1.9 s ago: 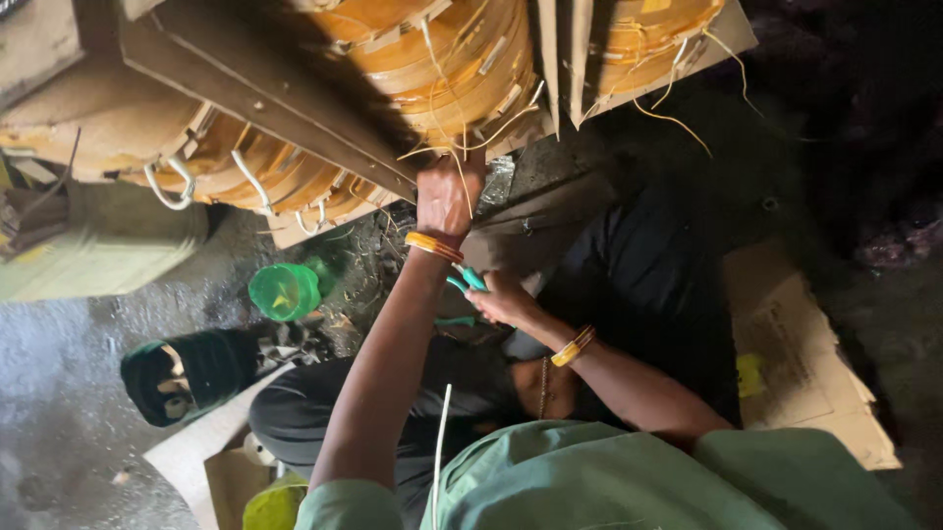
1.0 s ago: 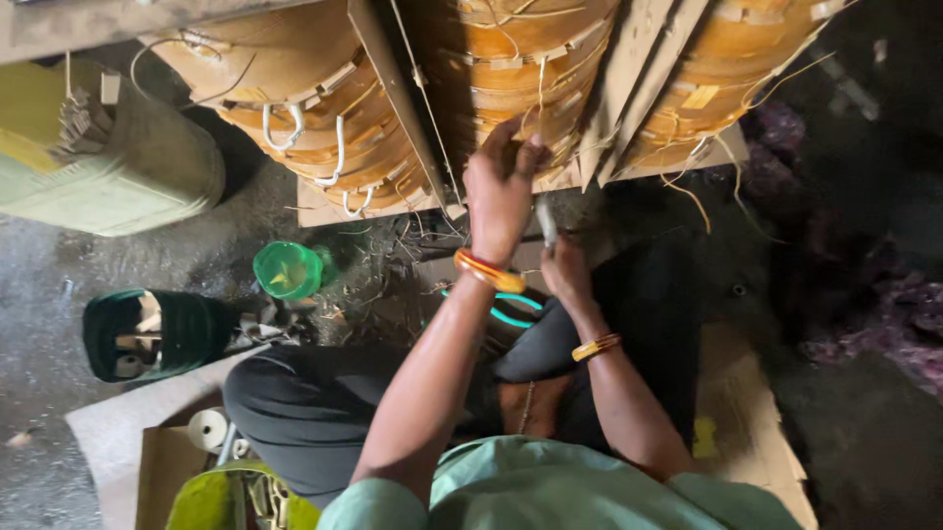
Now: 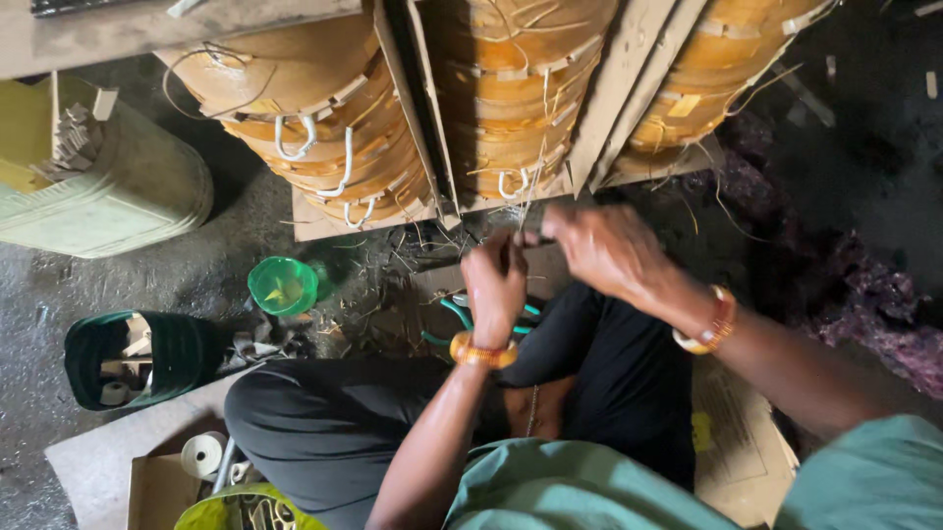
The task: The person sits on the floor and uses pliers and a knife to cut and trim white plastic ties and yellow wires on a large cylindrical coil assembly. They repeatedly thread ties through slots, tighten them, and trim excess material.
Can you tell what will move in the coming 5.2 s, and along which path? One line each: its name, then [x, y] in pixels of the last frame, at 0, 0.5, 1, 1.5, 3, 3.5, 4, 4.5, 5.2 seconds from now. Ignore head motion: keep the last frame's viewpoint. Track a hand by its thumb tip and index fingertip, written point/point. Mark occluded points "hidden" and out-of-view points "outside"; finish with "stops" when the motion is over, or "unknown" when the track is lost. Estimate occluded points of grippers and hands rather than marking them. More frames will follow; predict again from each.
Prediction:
steel knife: [536, 238] [593, 186] [548, 232] hidden [524, 302] stops
short white sleeve: hidden hidden hidden hidden hidden outside outside outside [619, 82]
short white sleeve: hidden hidden hidden hidden hidden outside outside [401, 84] [511, 150]
thin yellow lead wire: [533, 184] [534, 203] [525, 193] [525, 193] [525, 193] [525, 193] [525, 193] [525, 193] [538, 177]
thin yellow lead wire: hidden hidden hidden [485, 220] [482, 253] [481, 263] [481, 263] [481, 263] hidden
left hand: [520, 231]/[532, 234] [522, 270]/[526, 282] [468, 205]/[482, 201] [484, 246]/[485, 221] [468, 289]/[485, 282] [458, 352]/[455, 352] outside [228, 69]/[220, 36] [534, 156]/[538, 172]
right hand: [561, 221]/[566, 219] [570, 204]/[562, 195] [524, 238]/[519, 236] [534, 243]/[530, 236] [540, 308]/[536, 294] [551, 238]/[555, 242] [460, 185]/[444, 147] [437, 5]/outside [629, 84]/[611, 84]

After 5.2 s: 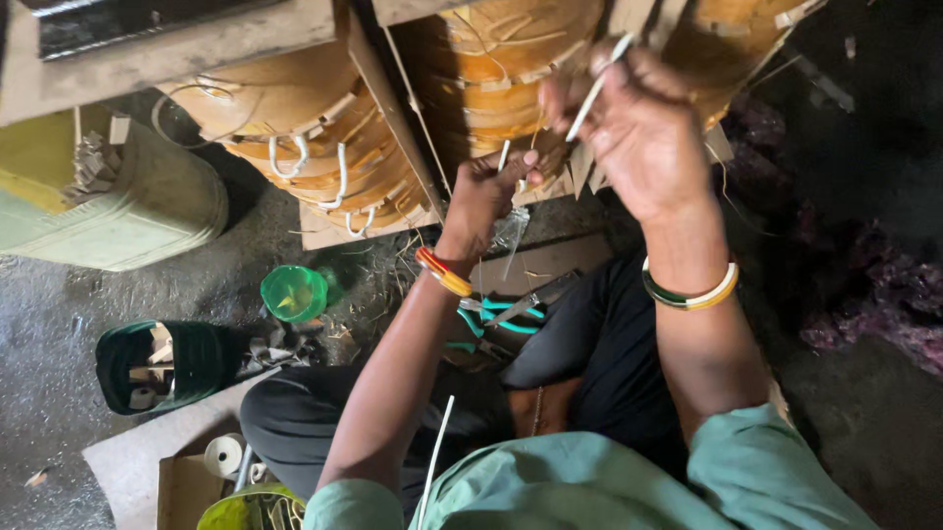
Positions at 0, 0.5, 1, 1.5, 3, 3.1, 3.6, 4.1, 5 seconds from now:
short white sleeve: [598, 88] [529, 298] [520, 297] [518, 296] [532, 182] [534, 180] [533, 182] [537, 173] [541, 143]
short white sleeve: [504, 156] [513, 156] [512, 158] [511, 158] [506, 141] [507, 139] [515, 137] [512, 136] hidden
thin yellow lead wire: [526, 184] [532, 205] [531, 211] [529, 212] [528, 202] [530, 201] [528, 202] [532, 203] [525, 173]
left hand: [528, 160]/[533, 175] [538, 163]/[547, 167] [538, 161]/[547, 166] [536, 160]/[546, 165] [540, 160]/[530, 157] [539, 156]/[526, 151] [530, 145]/[541, 157] [545, 151]/[529, 153] [511, 156]/[504, 156]
right hand: [608, 90]/[592, 90] [534, 292]/[529, 272] [525, 294]/[517, 276] [521, 295]/[514, 274] [527, 200]/[525, 184] [525, 201]/[526, 184] [528, 198]/[521, 194] [524, 193]/[519, 187] [526, 215]/[516, 204]

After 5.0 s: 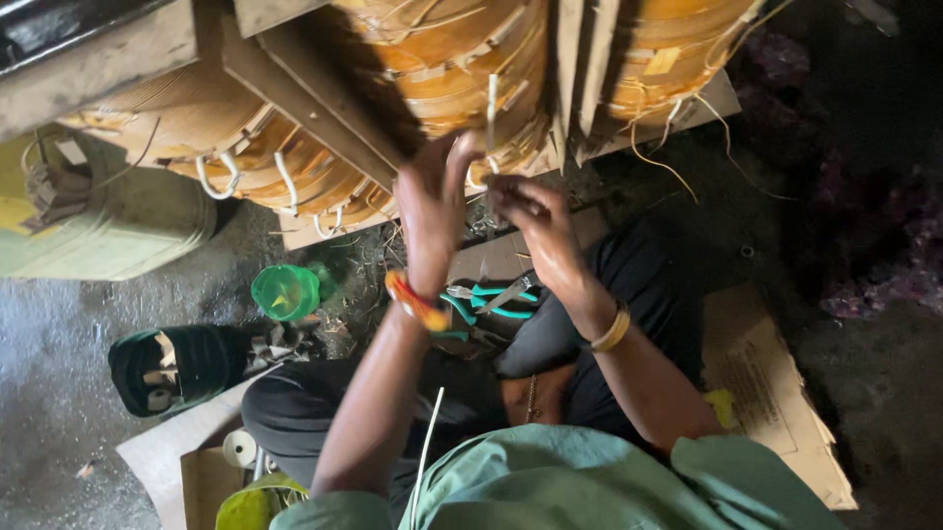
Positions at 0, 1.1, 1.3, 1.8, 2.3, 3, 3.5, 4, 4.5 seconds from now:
short white sleeve: hidden [494, 322] [497, 337] [500, 348] [499, 349] [499, 348] [501, 347] [497, 282] [485, 243]
thin yellow lead wire: [492, 159] [501, 211] stops
left hand: [467, 146]/[465, 143] [462, 215]/[473, 210] [467, 213]/[477, 209] [469, 210]/[479, 209] [468, 209]/[478, 209] [467, 211]/[477, 209] [467, 211]/[476, 208] [470, 211]/[478, 208] [476, 209]/[484, 205]
right hand: [500, 204]/[488, 192] [492, 322]/[480, 293] [494, 339]/[480, 310] [496, 353]/[483, 321] [494, 352]/[484, 324] [496, 348]/[487, 322] [498, 346]/[490, 321] [495, 274]/[491, 263] [481, 234]/[480, 225]

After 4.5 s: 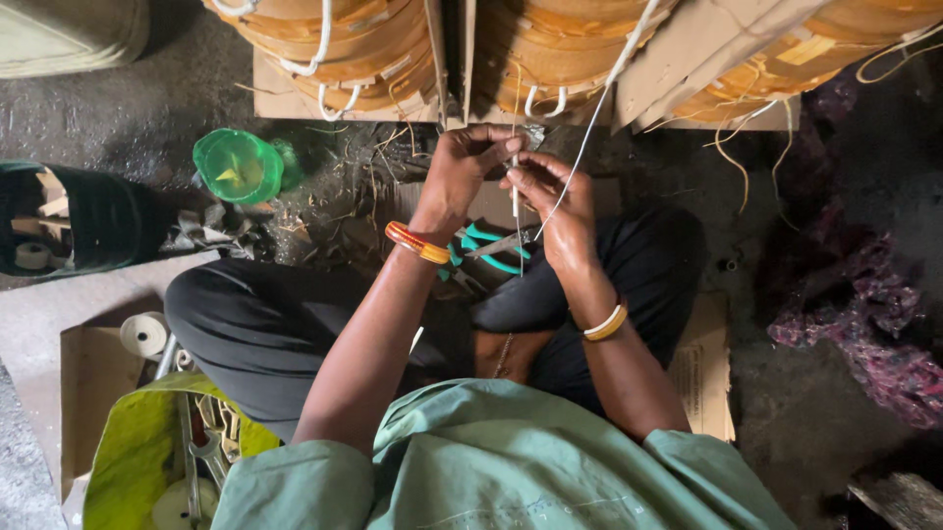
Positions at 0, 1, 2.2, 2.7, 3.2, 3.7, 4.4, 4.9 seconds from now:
short white sleeve: [634, 40] [634, 40] [621, 26] stops
short white sleeve: [514, 185] [518, 115] hidden hidden hidden hidden hidden hidden
thin yellow lead wire: [584, 147] [584, 147] [649, 57] [639, 56] [593, 64] [584, 119] [630, 119] [586, 121]
thin yellow lead wire: [516, 169] [524, 176] hidden [531, 161] [563, 154] [560, 157] [556, 162] hidden
left hand: [516, 143]/[523, 140] [509, 111]/[524, 119] [572, 74]/[584, 47] [566, 69]/[587, 45] [561, 68]/[579, 45] [569, 68]/[584, 50] [573, 68]/[584, 53] [573, 74]/[589, 46]
right hand: [515, 175]/[513, 162] [525, 153]/[517, 154] [583, 83]/[585, 70] [590, 66]/[577, 75] [589, 86]/[605, 57] [590, 67]/[570, 73] [594, 68]/[578, 70] [635, 128]/[604, 127]

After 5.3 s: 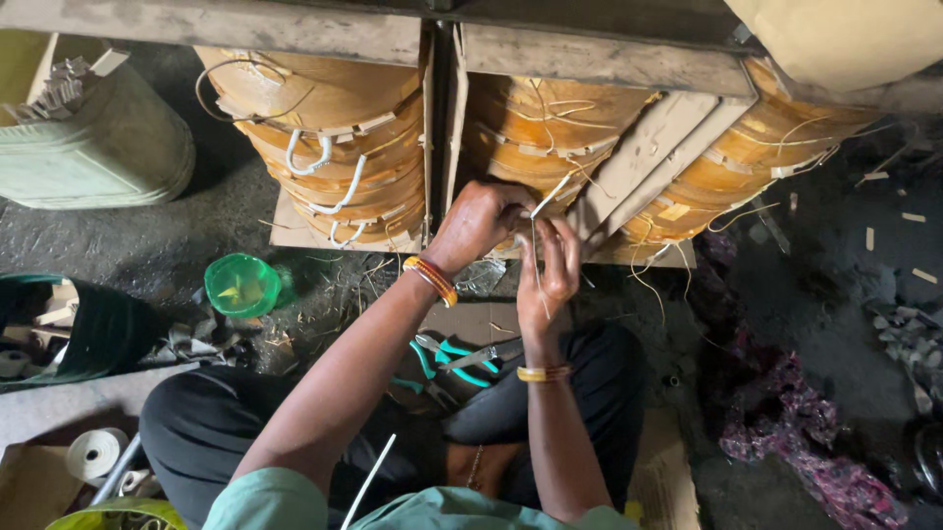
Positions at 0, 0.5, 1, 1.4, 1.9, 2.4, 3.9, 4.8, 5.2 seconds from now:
thin yellow lead wire: [535, 250] [540, 221] [534, 229] [535, 236] [534, 228] [536, 229] [575, 238] [534, 255] [542, 249]
right hand: [529, 236]/[544, 219] [540, 214]/[531, 219] [526, 231]/[543, 219] [544, 213]/[537, 215] [540, 226]/[539, 223] [533, 237]/[546, 223] [541, 220]/[534, 236] [500, 295]/[483, 293] [438, 361]/[447, 345]

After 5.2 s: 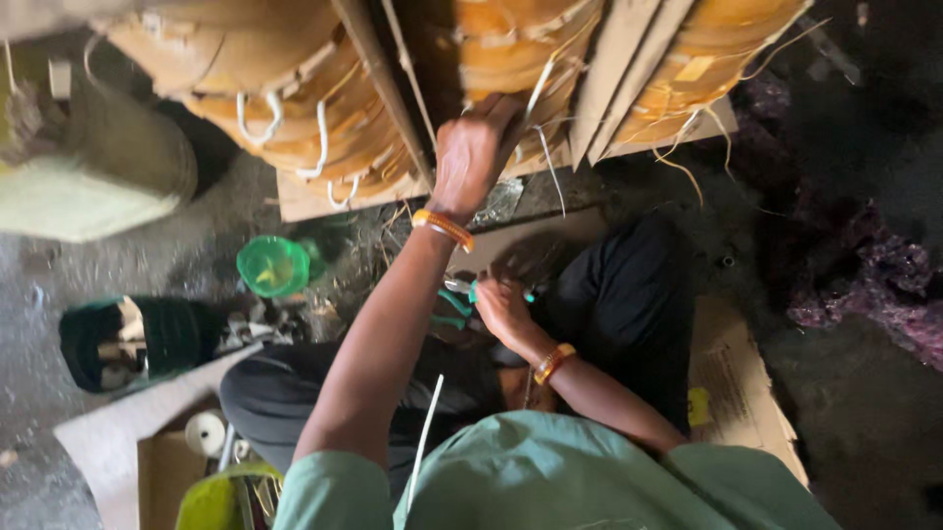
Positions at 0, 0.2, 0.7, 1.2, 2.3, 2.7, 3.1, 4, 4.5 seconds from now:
teal-handled cutting pliers: [479, 291] [481, 278] [526, 184] [524, 172] [492, 292] [479, 270] stops
steel knife: [520, 287] [520, 287] [520, 287] [520, 287] [520, 287] [520, 287] [520, 287] [554, 92] [479, 97]
thin yellow lead wire: hidden hidden hidden hidden [477, 11] hidden hidden [500, 85] [497, 81]
left hand: [518, 125]/[518, 113] [523, 122]/[517, 115] [524, 124]/[516, 113] [527, 122]/[518, 115] [529, 117]/[521, 107] [462, 89]/[466, 103] [449, 7]/[504, 37] [486, 125]/[501, 120] [481, 133]/[494, 126]
right hand: [476, 295]/[481, 278] [472, 268]/[474, 259] [500, 191]/[504, 180] [505, 194]/[504, 170] [461, 294]/[465, 268] [528, 276]/[518, 264] [538, 263]/[520, 256] [566, 104]/[549, 106] [530, 79]/[525, 67]

